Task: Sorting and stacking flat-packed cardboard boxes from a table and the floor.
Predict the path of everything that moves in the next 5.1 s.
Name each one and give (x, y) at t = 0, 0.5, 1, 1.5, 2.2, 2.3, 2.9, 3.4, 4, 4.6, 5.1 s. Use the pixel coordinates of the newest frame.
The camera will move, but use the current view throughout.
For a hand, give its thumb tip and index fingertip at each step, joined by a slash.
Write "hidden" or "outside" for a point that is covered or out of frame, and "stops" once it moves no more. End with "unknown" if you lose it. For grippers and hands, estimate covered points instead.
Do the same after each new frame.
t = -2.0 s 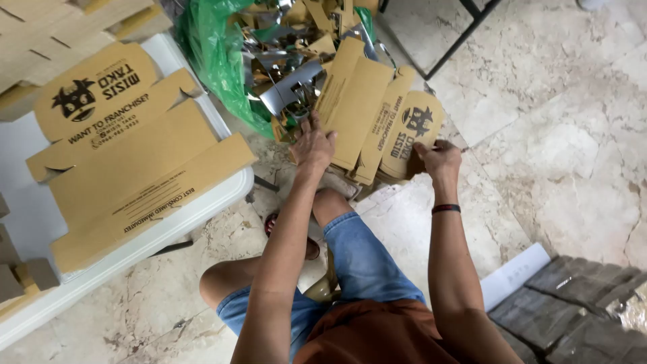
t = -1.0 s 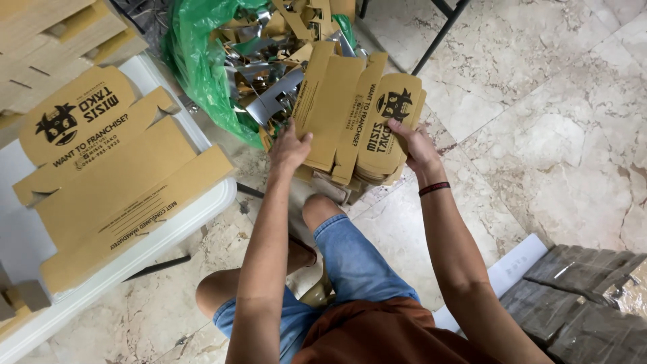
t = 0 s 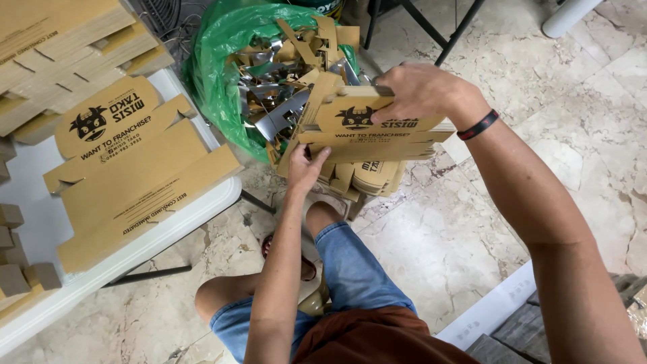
bundle of flat brown printed cardboard boxes: (369, 129) (375, 128) (372, 136) (374, 140) (296, 235) (292, 247) (286, 307) (287, 314) (274, 323) outside outside
left hand: (329, 149)/(318, 143) (340, 152)/(328, 158) (339, 155)/(325, 165) (338, 156)/(330, 149) (263, 259)/(254, 270) (263, 268)/(272, 308) (232, 310)/(228, 299) (230, 326)/(230, 310) (236, 330)/(242, 313) (227, 292)/(227, 302) (205, 318)/(206, 348)
right hand: (371, 123)/(380, 98) (460, 41)/(440, 61) (369, 121)/(402, 111) (363, 151)/(397, 125) (350, 203)/(380, 211) (350, 215)/(376, 228) (338, 221)/(322, 182) (282, 247)/(307, 251) (265, 280)/(292, 267) (236, 342)/(273, 312) (237, 355)/(268, 318)

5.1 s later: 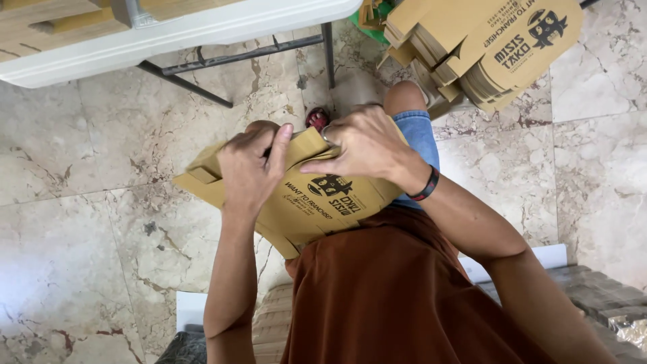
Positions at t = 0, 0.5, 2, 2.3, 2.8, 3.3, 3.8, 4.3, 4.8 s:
bundle of flat brown printed cardboard boxes: (298, 194) (307, 197) (299, 195) (340, 186) (339, 191) (337, 200) stops
left hand: (288, 124)/(276, 157) (278, 134)/(278, 160) (231, 109)/(239, 169) (279, 114)/(282, 159) (228, 143)/(257, 169) (220, 152)/(249, 181) (219, 153)/(249, 182) (229, 144)/(257, 169) (216, 158)/(244, 186)
right hand: (303, 177)/(343, 159) (302, 184)/(332, 162) (374, 183)/(383, 170) (407, 166)/(413, 165) (389, 175)/(383, 175) (387, 195)/(384, 201) (383, 167)/(387, 181) (377, 203)/(364, 180) (378, 208)/(356, 188)

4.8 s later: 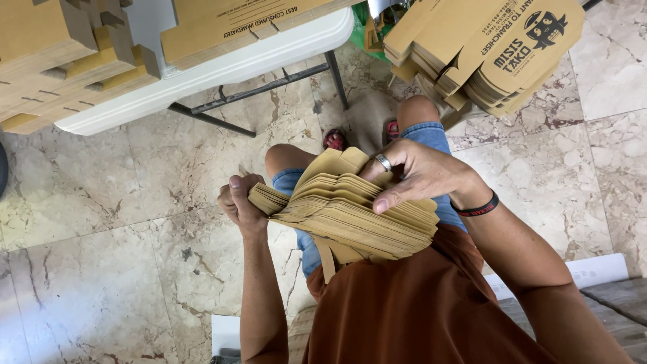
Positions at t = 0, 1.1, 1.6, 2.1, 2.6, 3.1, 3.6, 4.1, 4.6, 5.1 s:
bundle of flat brown printed cardboard boxes: (342, 210) (309, 196) (344, 205) (341, 196) (333, 202) (335, 203) (334, 202) (330, 209) stops
left hand: (230, 181)/(257, 206) (234, 184)/(259, 213) (268, 162)/(275, 170) (235, 170)/(262, 197) (225, 188)/(256, 209) (230, 185)/(259, 209) (234, 181)/(261, 205) (229, 192)/(258, 215) (227, 200)/(256, 221) (229, 196)/(255, 219)
right hand: (372, 215)/(351, 199) (359, 111)/(337, 86) (379, 180)/(390, 172) (360, 197)/(361, 181) (357, 203)/(336, 188) (371, 201)/(346, 180) (358, 187)/(328, 160) (367, 225)/(337, 192) (372, 233)/(339, 201) (364, 217)/(336, 192)

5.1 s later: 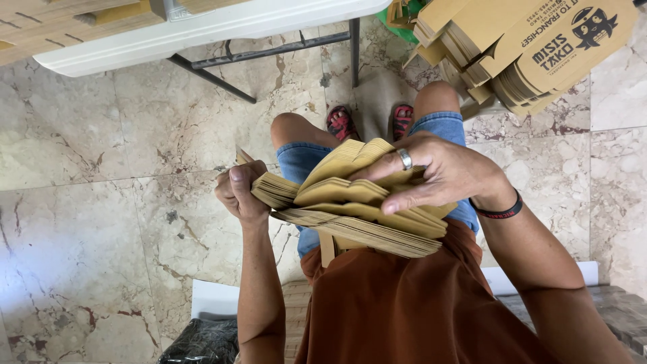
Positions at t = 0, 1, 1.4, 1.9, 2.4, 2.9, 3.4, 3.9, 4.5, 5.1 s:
left hand: (233, 172)/(258, 199) (239, 166)/(251, 197) (238, 170)/(249, 199) (240, 170)/(250, 199) (238, 170)/(249, 200) (238, 172)/(247, 201) (238, 171)/(251, 201) (238, 166)/(251, 194) (238, 170)/(252, 197) (245, 163)/(256, 194)
right hand: (385, 215)/(358, 185) (377, 226)/(348, 172) (381, 229)/(348, 173) (381, 224)/(350, 174) (379, 226)/(349, 176) (377, 234)/(347, 179) (373, 204)/(349, 172) (363, 242)/(334, 173) (368, 228)/(336, 173) (361, 170)/(341, 151)

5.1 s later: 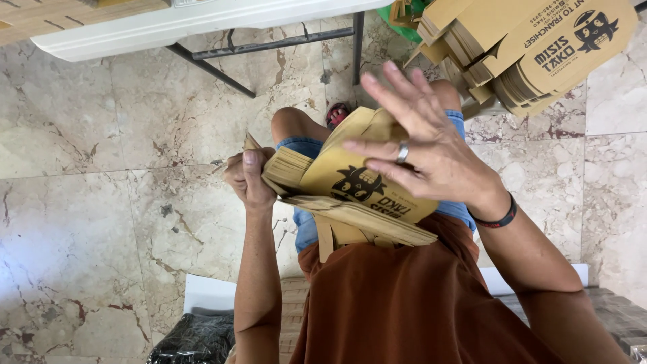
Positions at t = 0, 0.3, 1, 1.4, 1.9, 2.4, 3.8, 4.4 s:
right hand: (367, 163)/(349, 142) (376, 201)/(339, 166) (374, 231)/(340, 174) (375, 228)/(341, 173) (374, 188)/(334, 176) (366, 233)/(334, 178) (371, 227)/(339, 181) (380, 199)/(332, 174)

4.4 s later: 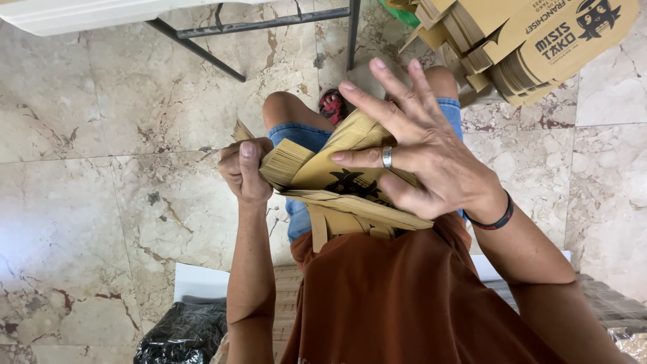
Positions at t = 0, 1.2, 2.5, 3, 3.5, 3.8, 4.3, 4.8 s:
right hand: (379, 188)/(329, 162) (370, 221)/(335, 171) (362, 197)/(333, 148) (360, 192)/(327, 147) (359, 191)/(328, 148) (344, 154)/(324, 140) (351, 208)/(322, 159) (356, 206)/(325, 163)

